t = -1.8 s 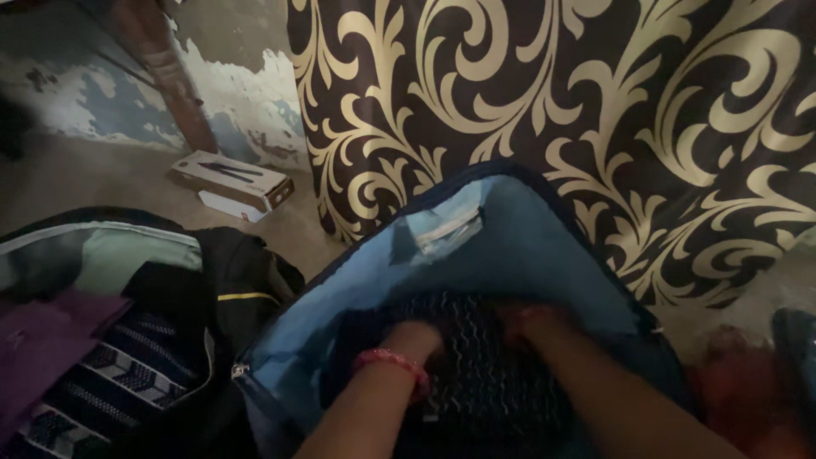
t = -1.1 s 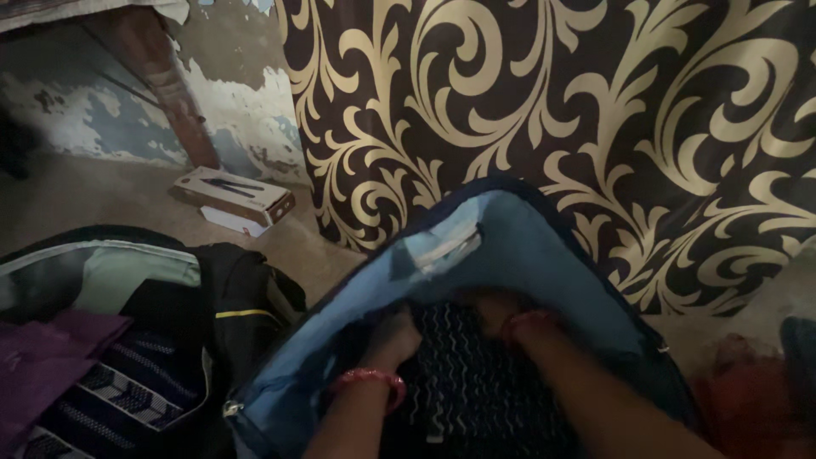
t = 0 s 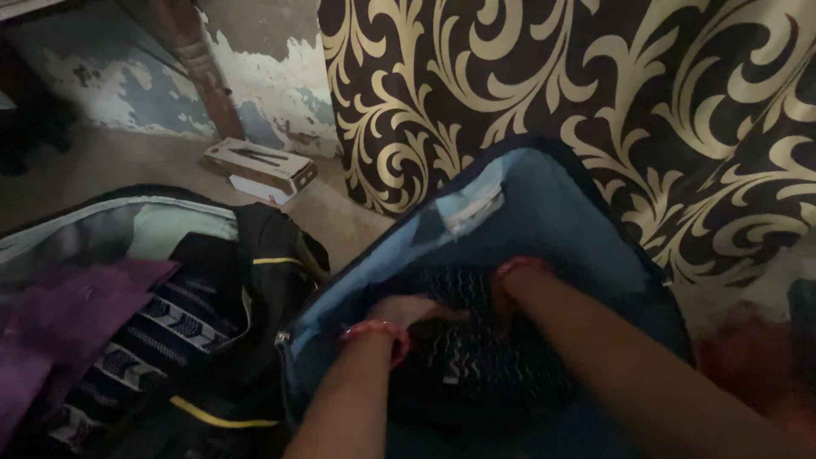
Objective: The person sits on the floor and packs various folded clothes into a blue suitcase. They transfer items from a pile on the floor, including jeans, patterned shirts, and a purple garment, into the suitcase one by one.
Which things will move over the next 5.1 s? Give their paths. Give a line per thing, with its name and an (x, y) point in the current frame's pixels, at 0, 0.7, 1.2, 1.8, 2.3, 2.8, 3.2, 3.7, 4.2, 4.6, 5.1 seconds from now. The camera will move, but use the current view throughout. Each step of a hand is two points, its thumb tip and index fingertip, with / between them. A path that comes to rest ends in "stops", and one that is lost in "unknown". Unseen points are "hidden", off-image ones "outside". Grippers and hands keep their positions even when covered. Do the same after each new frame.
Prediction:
purple garment: (64, 325) (64, 325) (64, 325) (64, 325) (64, 325) (64, 325) (64, 325) (64, 325) (149, 329) (142, 328) (148, 306)
left hand: (461, 321)/(429, 302) (449, 313)/(443, 285) (452, 332)/(448, 303) (447, 334)/(441, 312) (445, 311)/(439, 289) (235, 192)/(263, 181) (28, 202)/(66, 208) (61, 312)/(68, 309) (8, 324)/(23, 315) (38, 324)/(45, 317) outside
right hand: (504, 309)/(508, 295) (526, 310)/(533, 299) (520, 320)/(529, 311) (512, 295)/(520, 288) (444, 283)/(447, 280) (276, 213)/(269, 207) (77, 221)/(80, 218) (99, 312)/(125, 308) (107, 334)/(126, 348) (71, 315)/(93, 322) (90, 286)/(88, 273)

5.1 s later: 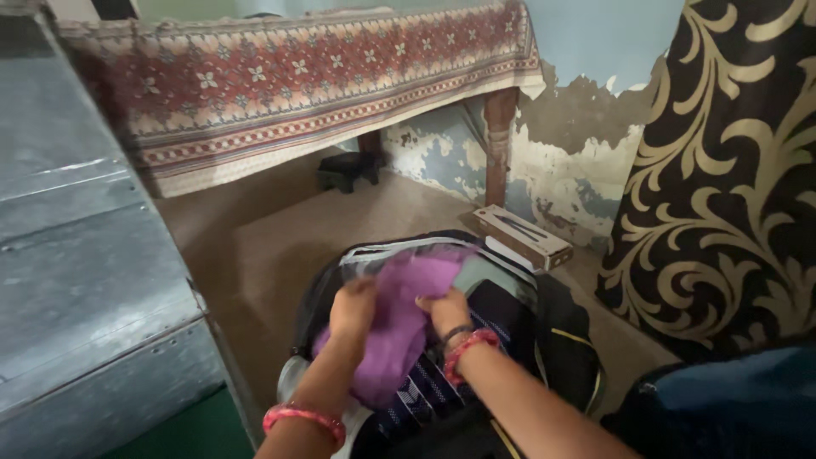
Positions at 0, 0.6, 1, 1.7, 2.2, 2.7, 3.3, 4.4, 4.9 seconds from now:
purple garment: (395, 321) (625, 370) (714, 345) (720, 348) (778, 310) outside outside outside outside
left hand: (374, 286)/(374, 282) (629, 235)/(620, 141) (545, 277)/(578, 236) (514, 248)/(493, 213) (525, 233)/(551, 273) (731, 195)/(673, 165) outside (700, 419)/(692, 406) (629, 432)/(627, 418)
right hand: (419, 299)/(419, 288) (597, 274)/(579, 256) (700, 247)/(674, 229) (752, 232)/(715, 222) outside/(789, 188) outside outside outside outside

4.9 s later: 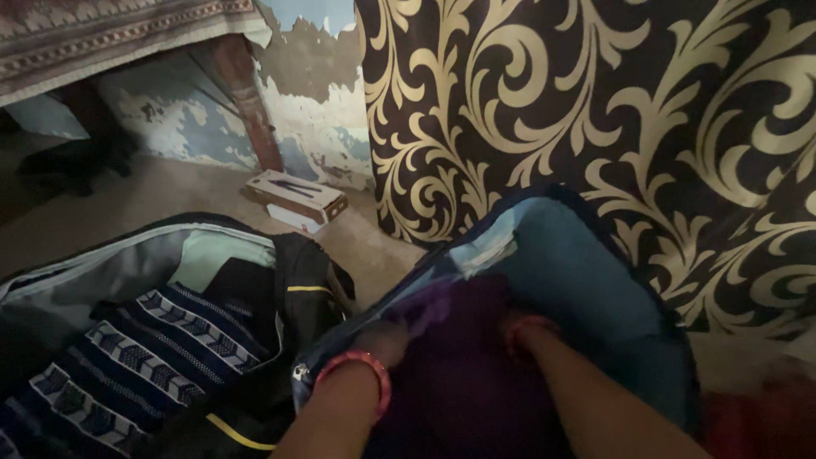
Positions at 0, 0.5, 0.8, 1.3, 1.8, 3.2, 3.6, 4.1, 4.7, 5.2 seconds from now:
purple garment: (459, 370) (466, 371) (471, 383) (455, 371) (468, 330) (454, 348) (453, 358) (452, 355) (462, 360) (452, 357)
left hand: (396, 336)/(397, 325) (418, 330)/(409, 330) (433, 334)/(433, 334) (418, 343)/(419, 330) (405, 312)/(407, 309) (391, 333)/(396, 325) (394, 366)/(399, 345) (397, 374)/(398, 354) (416, 353)/(416, 339) (408, 369)/(405, 354)
right hand: (513, 347)/(519, 349) (511, 331)/(519, 335) (492, 310)/(500, 310) (443, 347)/(420, 335) (432, 351)/(414, 339) (426, 429)/(386, 411) (488, 408)/(440, 381) (474, 410)/(436, 376) (497, 351)/(476, 311) (496, 352)/(481, 320)

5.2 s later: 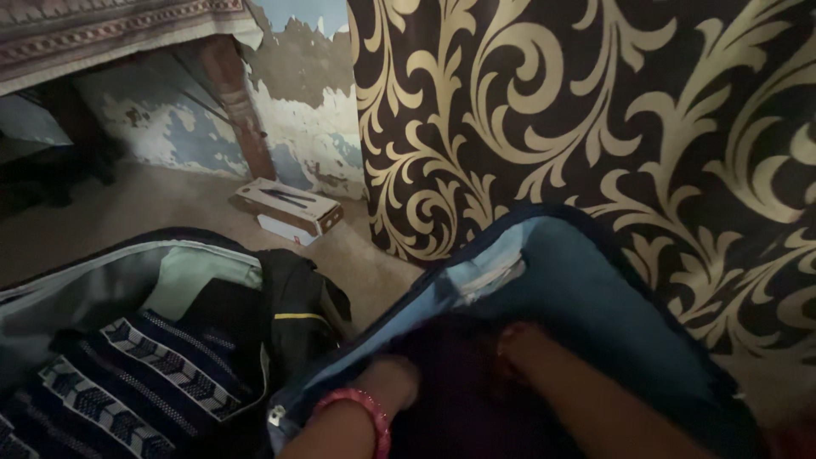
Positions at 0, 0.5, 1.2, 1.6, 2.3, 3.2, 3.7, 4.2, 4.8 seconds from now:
purple garment: (459, 393) (469, 363) stops
soft blue suitcase: (510, 357) (510, 357) (519, 359) (511, 322) (480, 285) (488, 292) (515, 295) (515, 298) (454, 288)
left hand: (411, 409)/(407, 389) (449, 419)/(455, 360) (349, 371)/(373, 340) (361, 309)/(412, 287) (381, 243)/(398, 211) (356, 258)/(372, 234) (359, 263)/(375, 245) (362, 270)/(377, 250) (219, 236)/(236, 215)
right hand: (509, 387)/(490, 347) (511, 380)/(488, 325) (652, 311)/(612, 273) (658, 228)/(607, 229) (589, 190)/(565, 192) (559, 183)/(538, 162) (557, 200)/(553, 187) (528, 214)/(523, 199) (416, 234)/(408, 205)

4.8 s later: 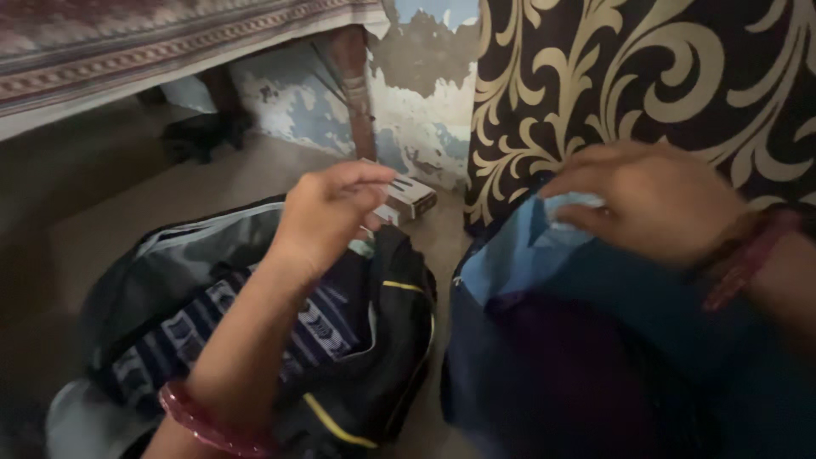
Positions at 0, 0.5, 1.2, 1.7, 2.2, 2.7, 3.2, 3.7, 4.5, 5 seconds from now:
navy garment with white chevron stripes: (223, 338) (223, 338) (256, 335) (254, 330) (227, 336) (230, 346) (217, 329) (201, 332) (294, 379) (294, 373)
left hand: (381, 192)/(393, 177) (221, 241)/(236, 230) (198, 330)/(141, 322) (199, 323)/(170, 303) (156, 344)/(177, 319) (153, 369)/(162, 332) (116, 325)/(86, 293) (70, 247)/(68, 233) (217, 360)/(211, 358) (237, 377)/(221, 374)
right hand: (555, 218)/(547, 190) (299, 270)/(298, 248) (303, 288)/(321, 272) (294, 304)/(309, 279) (282, 295)/(227, 247) (278, 305)/(264, 277) (304, 247)/(305, 219) (321, 167)/(343, 134) (349, 321)/(381, 300) (340, 300)/(358, 298)

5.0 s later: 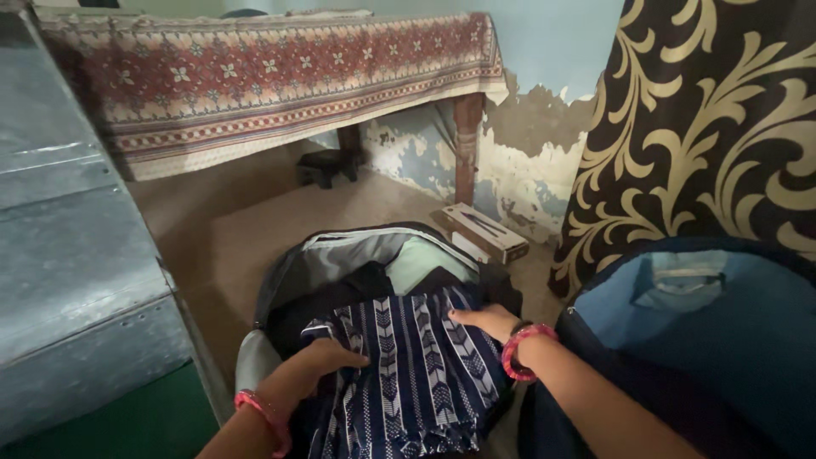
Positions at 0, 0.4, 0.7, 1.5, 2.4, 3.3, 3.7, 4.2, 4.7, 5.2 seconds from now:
navy garment with white chevron stripes: (408, 372) (406, 374) (402, 376) (406, 348) (598, 268) (746, 399) (726, 444) (715, 438) (715, 422) (718, 458)
left hand: (364, 363)/(345, 360) (355, 348)/(360, 357) (356, 353)/(358, 340) (356, 336)/(341, 289) (550, 221)/(566, 161) (761, 338)/(760, 330) (709, 397)/(707, 390) (685, 366)/(673, 360) (681, 334)/(673, 331) (667, 401)/(659, 388)
right hand: (459, 315)/(467, 319) (455, 327)/(477, 324) (457, 329)/(466, 323) (461, 331)/(459, 280) (654, 234)/(615, 193) (766, 347)/(750, 338) (788, 441)/(782, 443) (782, 427)/(783, 430) (776, 391)/(776, 381) (764, 417)/(761, 409)

